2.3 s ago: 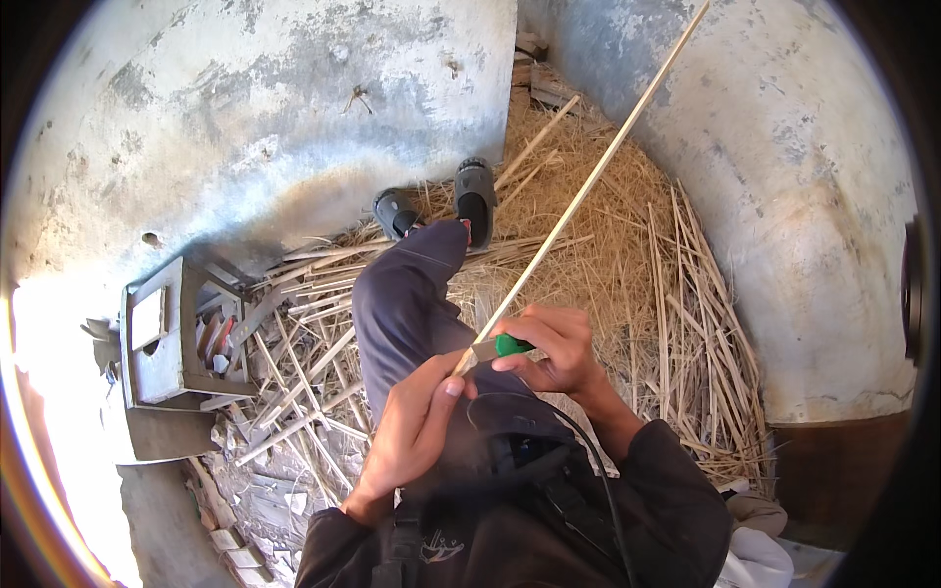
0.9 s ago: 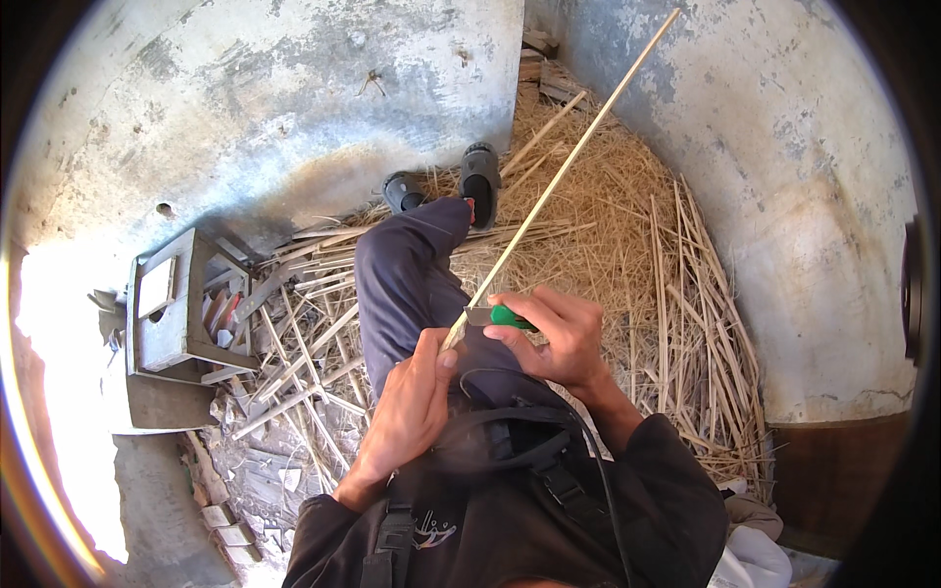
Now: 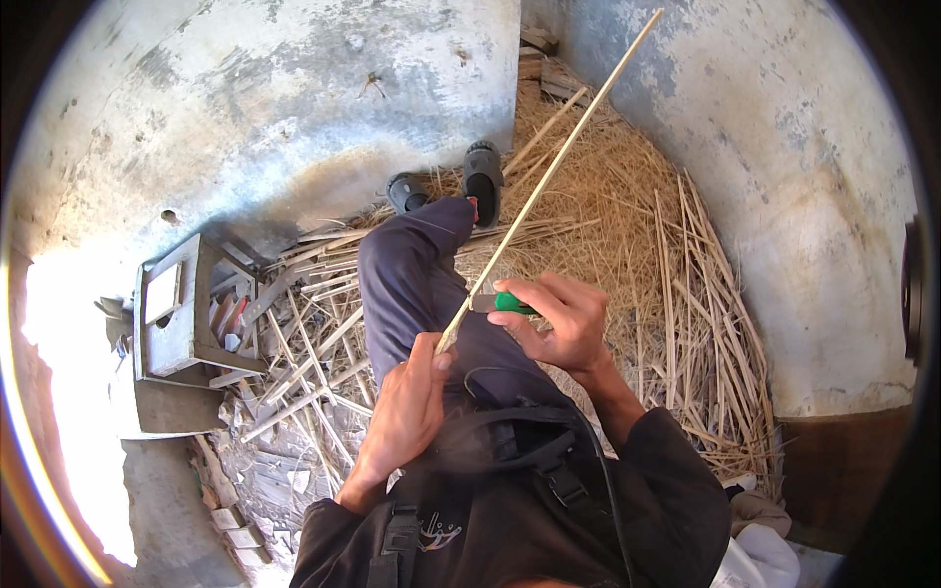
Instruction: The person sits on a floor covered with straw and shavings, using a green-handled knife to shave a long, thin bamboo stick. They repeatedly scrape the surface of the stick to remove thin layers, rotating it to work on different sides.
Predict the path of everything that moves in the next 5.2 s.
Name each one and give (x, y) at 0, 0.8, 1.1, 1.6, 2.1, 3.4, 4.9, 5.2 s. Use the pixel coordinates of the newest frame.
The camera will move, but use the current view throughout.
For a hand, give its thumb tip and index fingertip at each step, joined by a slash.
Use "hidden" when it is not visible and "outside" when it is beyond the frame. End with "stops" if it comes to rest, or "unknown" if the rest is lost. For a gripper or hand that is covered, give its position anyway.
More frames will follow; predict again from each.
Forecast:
long thin bamboo stick: (515, 229) (531, 255) (537, 252) (539, 252) (556, 241) (515, 280) (501, 281) (497, 293)
green-handled utility knife: (509, 303) (603, 237) (600, 245) (592, 258) (574, 265) (581, 264) (555, 267) (593, 231)
left hand: (445, 355)/(446, 348) (438, 377)/(446, 378) (436, 379)/(448, 374) (443, 379)/(432, 385) (463, 378)/(457, 366) (441, 371)/(441, 367) (444, 370)/(436, 372) (444, 376)/(433, 380)
right hand: (490, 316)/(503, 286) (583, 231)/(591, 218) (580, 243)/(585, 216) (561, 263)/(566, 232) (534, 273)/(530, 259) (570, 259)/(579, 239) (535, 272)/(550, 256) (574, 230)/(584, 225)

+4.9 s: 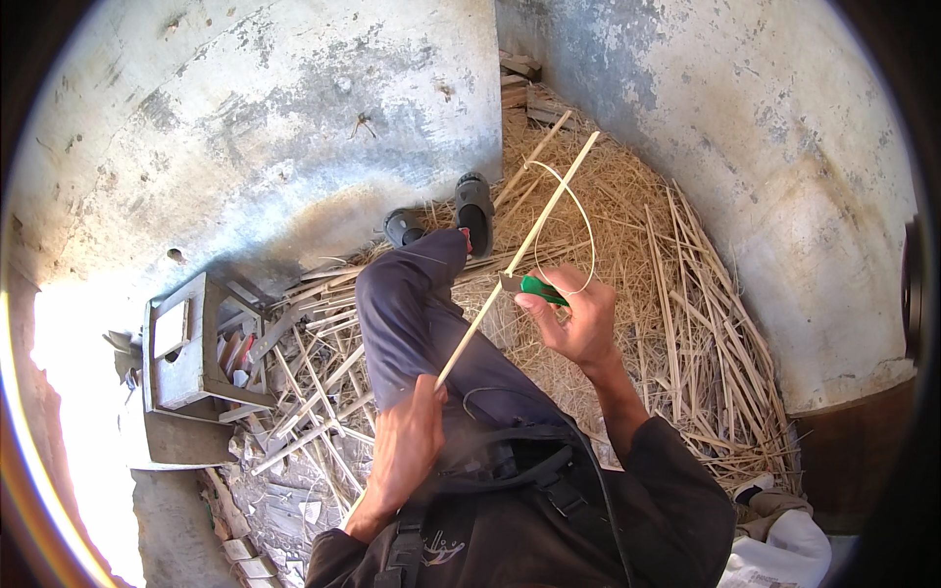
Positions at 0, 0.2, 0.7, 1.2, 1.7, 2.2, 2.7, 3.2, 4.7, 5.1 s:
long thin bamboo stick: (488, 306) (487, 318) (478, 340) (488, 304) (495, 322) (483, 328) (499, 320) (499, 242) (512, 242) (513, 241)
green-handled utility knife: (537, 288) (572, 251) (625, 203) (580, 262) (584, 257) (640, 245) (642, 245) (569, 277) (498, 328) (498, 326)
left hand: (440, 392)/(432, 395) (440, 398)/(431, 402) (433, 410)/(424, 410) (446, 385)/(451, 388) (458, 386)/(455, 365) (423, 396)/(411, 372) (426, 381)/(427, 381) (417, 358)/(419, 392) (428, 357)/(442, 386) (429, 357)/(440, 386)
right hand: (518, 295)/(532, 278) (552, 251)/(563, 246) (613, 196)/(611, 199) (553, 253)/(537, 256) (548, 250)/(538, 255) (623, 220)/(609, 224) (627, 216)/(618, 213) (553, 289)/(551, 271) (481, 346)/(495, 314) (484, 339)/(498, 310)

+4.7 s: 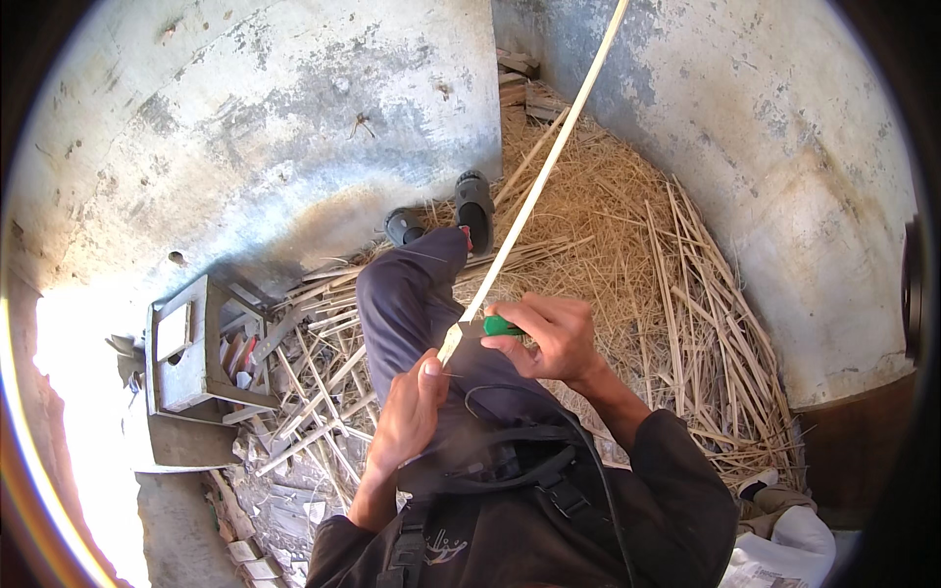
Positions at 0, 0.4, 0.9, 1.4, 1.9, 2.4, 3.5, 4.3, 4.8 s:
long thin bamboo stick: (512, 238) (513, 237) (476, 238) (521, 251) (522, 252) (517, 251) (497, 255) (536, 258) (530, 262)
green-handled utility knife: (498, 325) (498, 323) (559, 269) (499, 337) (500, 342) (499, 335) (594, 244) (517, 329) (527, 315)
left hand: (429, 354)/(443, 384) (430, 355)/(441, 383) (408, 368)/(418, 390) (441, 363)/(438, 387) (440, 367)/(443, 395) (435, 367)/(442, 397) (418, 383)/(422, 410) (451, 375)/(442, 401) (444, 377)/(440, 407)
right hand: (481, 343)/(495, 311) (484, 336)/(498, 307) (545, 275)/(546, 255) (483, 355)/(499, 328) (483, 358)/(499, 332) (484, 352)/(503, 323) (578, 247)/(579, 241) (500, 342)/(510, 315) (508, 329)/(520, 306)

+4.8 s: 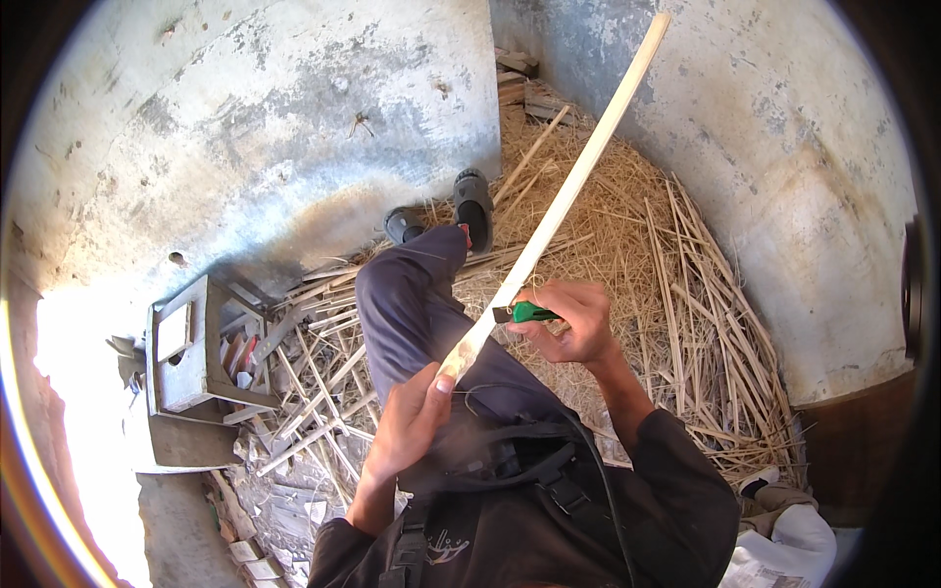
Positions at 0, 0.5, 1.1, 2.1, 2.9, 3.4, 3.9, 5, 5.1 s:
long thin bamboo stick: (529, 259) (549, 347) (535, 289) (535, 260) (534, 264) (536, 263) (536, 274) (532, 266) (532, 265)
green-handled utility knife: (526, 312) (629, 224) (589, 266) (544, 303) (529, 317) (529, 317) (596, 269) (539, 313) (540, 311)
left hand: (444, 373)/(440, 404) (454, 408)/(445, 429) (458, 385)/(441, 393) (471, 350)/(481, 321) (478, 352)/(472, 327) (479, 353)/(471, 330) (473, 361)/(473, 344) stops
right hand: (508, 325)/(520, 302) (614, 230)/(610, 231) (553, 265)/(539, 256) (524, 315)/(527, 294) (505, 334)/(515, 304) (503, 328)/(518, 303) (568, 274)/(572, 258) (512, 325)/(532, 307) (513, 322)/(533, 306)

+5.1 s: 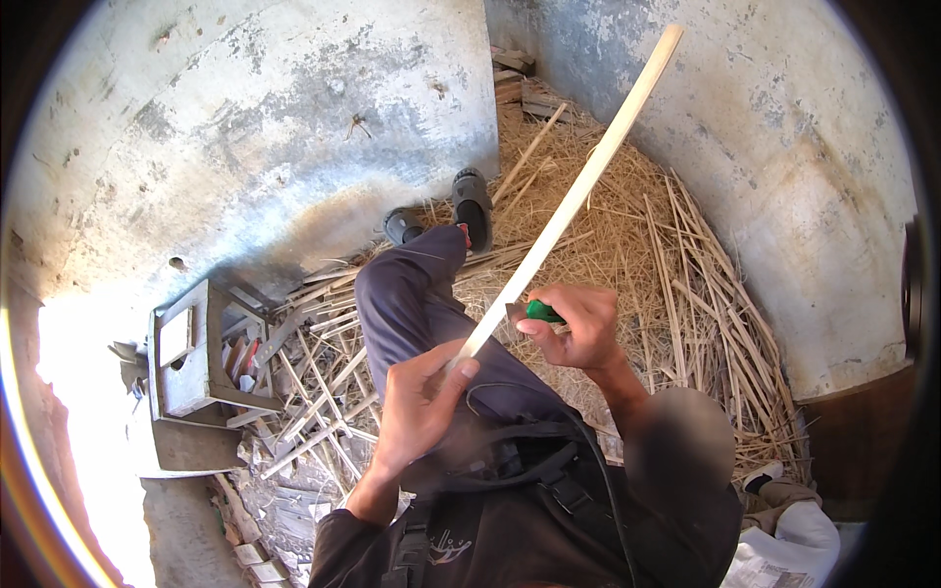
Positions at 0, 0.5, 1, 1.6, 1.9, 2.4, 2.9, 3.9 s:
long thin bamboo stick: (529, 265) (511, 276) (530, 276) (525, 270) (526, 275) (523, 287) (536, 285) (521, 275)
green-handled utility knife: (538, 310) (611, 254) (526, 321) (516, 327) (556, 297) (597, 280) (573, 287) (541, 306)
left hand: (471, 360)/(476, 344) (467, 379)/(466, 368) (473, 364)/(466, 348) (474, 359)/(465, 341) (469, 368)/(465, 352) (468, 377)/(462, 364) (497, 358)/(488, 324) (480, 347)/(481, 314)
right hand: (512, 322)/(532, 305) (596, 256)/(595, 254) (503, 338)/(518, 307) (492, 342)/(509, 312) (523, 305)/(540, 283) (551, 286)/(549, 257) (525, 299)/(516, 281) (513, 320)/(528, 297)

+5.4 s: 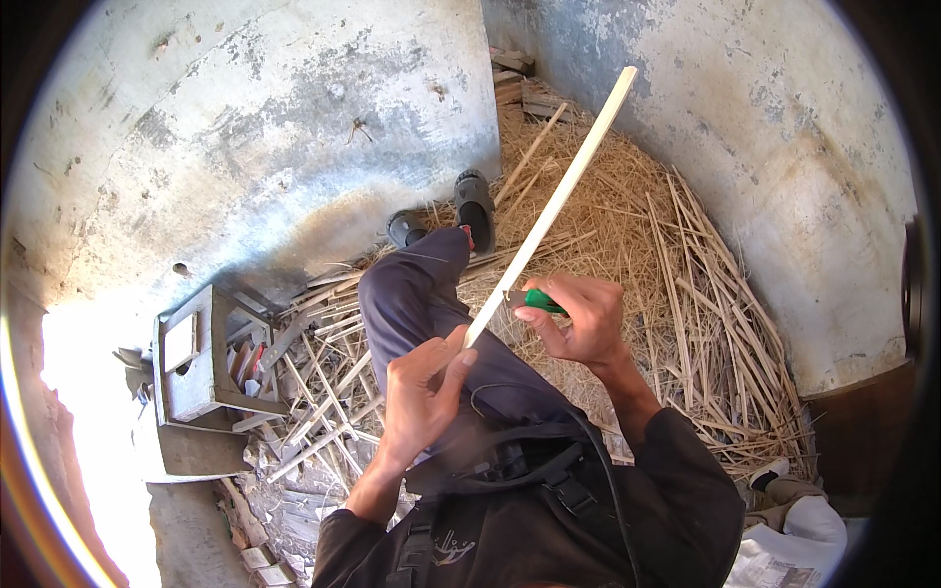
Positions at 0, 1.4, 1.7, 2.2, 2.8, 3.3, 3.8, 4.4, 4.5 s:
long thin bamboo stick: (503, 288) (511, 284) (512, 285) (495, 301) (482, 327) (466, 352) (439, 300) (510, 291) (518, 290)
green-handled utility knife: (537, 300) (583, 265) (582, 269) (571, 271) (601, 234) (677, 183) (637, 202) (609, 224) (621, 221)
left hand: (470, 352)/(467, 332) (482, 336)/(481, 319) (488, 319)/(492, 287) (477, 335)/(474, 310) (470, 351)/(466, 333) (454, 366)/(454, 348) (432, 333)/(426, 313) (488, 341)/(475, 293) (477, 350)/(463, 293)
right hand: (515, 309)/(533, 290) (554, 272)/(564, 244) (557, 278)/(566, 233) (551, 275)/(567, 258) (582, 234)/(593, 224) (661, 174)/(659, 172) (618, 201)/(631, 187) (570, 211)/(550, 221) (583, 205)/(565, 216)

